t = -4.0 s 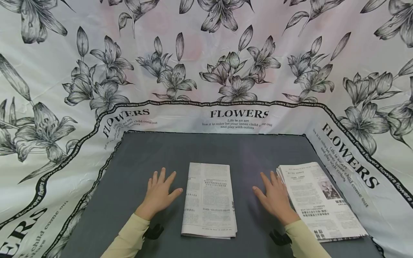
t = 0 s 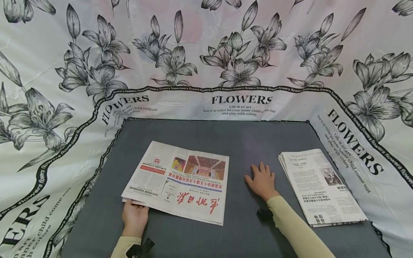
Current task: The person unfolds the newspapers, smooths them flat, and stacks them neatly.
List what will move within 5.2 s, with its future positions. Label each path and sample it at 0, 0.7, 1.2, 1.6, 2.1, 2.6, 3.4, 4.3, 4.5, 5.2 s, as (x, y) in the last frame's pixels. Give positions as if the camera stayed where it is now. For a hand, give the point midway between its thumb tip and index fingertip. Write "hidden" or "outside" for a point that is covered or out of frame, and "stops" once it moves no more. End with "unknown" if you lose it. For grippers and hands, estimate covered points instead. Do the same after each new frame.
newspaper with red masthead and orange page: (177, 182) (177, 182) (176, 183) (177, 184) (178, 185) (185, 179) (199, 159) (202, 160) (202, 159) (205, 158)
left hand: (134, 193) (149, 196) (152, 200) (153, 201) (158, 201) (164, 188) (174, 143) (199, 172) stops

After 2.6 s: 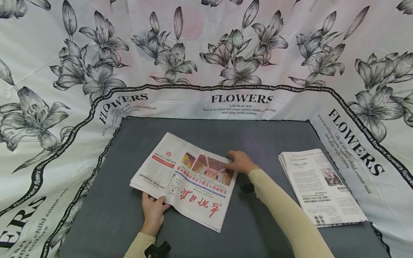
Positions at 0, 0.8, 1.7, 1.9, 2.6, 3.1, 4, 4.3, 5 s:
newspaper with red masthead and orange page: (185, 179) (198, 159) (202, 159) stops
left hand: (163, 188) (174, 143) (199, 171) (200, 173) (202, 171) (187, 175) (174, 182) stops
right hand: (229, 159) (235, 180) (217, 171) (211, 173) unknown

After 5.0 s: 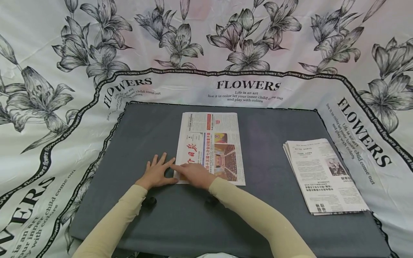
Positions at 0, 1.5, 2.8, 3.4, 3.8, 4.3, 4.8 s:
newspaper with red masthead and orange page: (210, 147) (238, 146) (239, 146) (235, 146) (225, 147) (214, 148) (214, 148)
left hand: (180, 168) (180, 168) (242, 161) (235, 166) (221, 167) (209, 166) (209, 166)
right hand: (180, 171) (292, 150) (297, 169) (298, 168) (298, 167) (295, 164) (246, 145)

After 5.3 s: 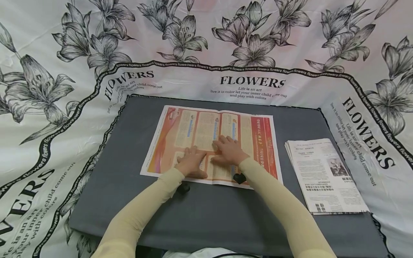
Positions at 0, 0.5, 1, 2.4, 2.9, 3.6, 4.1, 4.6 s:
newspaper with red masthead and orange page: (216, 143) (216, 143) (215, 145) (216, 158) (215, 161) (213, 164) (213, 160) (214, 157)
left hand: (211, 163) (211, 163) (216, 159) (215, 154) (214, 155) (216, 161) (215, 156) (215, 153)
right hand: (216, 150) (241, 149) (245, 148) (237, 189) (234, 179) (222, 160) (221, 158) (221, 154)

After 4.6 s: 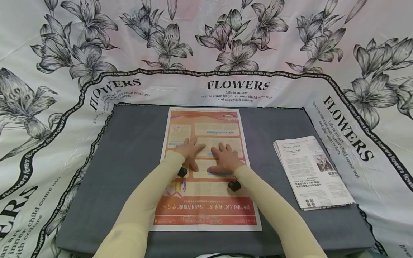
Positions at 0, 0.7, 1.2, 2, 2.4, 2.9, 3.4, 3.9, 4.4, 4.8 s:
left hand: (206, 156) (197, 158) (183, 170) (184, 171) (184, 171) (184, 171) (244, 187) (259, 200) (257, 197) (255, 195)
right hand: (212, 158) (213, 158) (212, 158) (262, 160) (254, 170) (250, 178) (258, 175) stops

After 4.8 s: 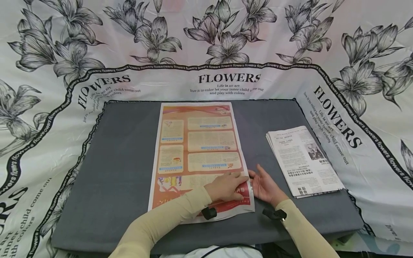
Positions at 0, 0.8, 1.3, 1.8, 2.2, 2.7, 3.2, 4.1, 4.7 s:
newspaper with red masthead and orange page: (199, 153) (200, 155) (200, 157) (199, 156) (187, 157) (162, 154) (164, 154) (187, 154) (187, 154)
left hand: (249, 187) (243, 175) (229, 156) (199, 139) (154, 130) (86, 145) (67, 160) (96, 182) (93, 184)
right hand: (251, 166) (245, 172) (242, 176) (242, 177) (242, 177) (241, 176) (248, 176) (274, 170) (275, 170)

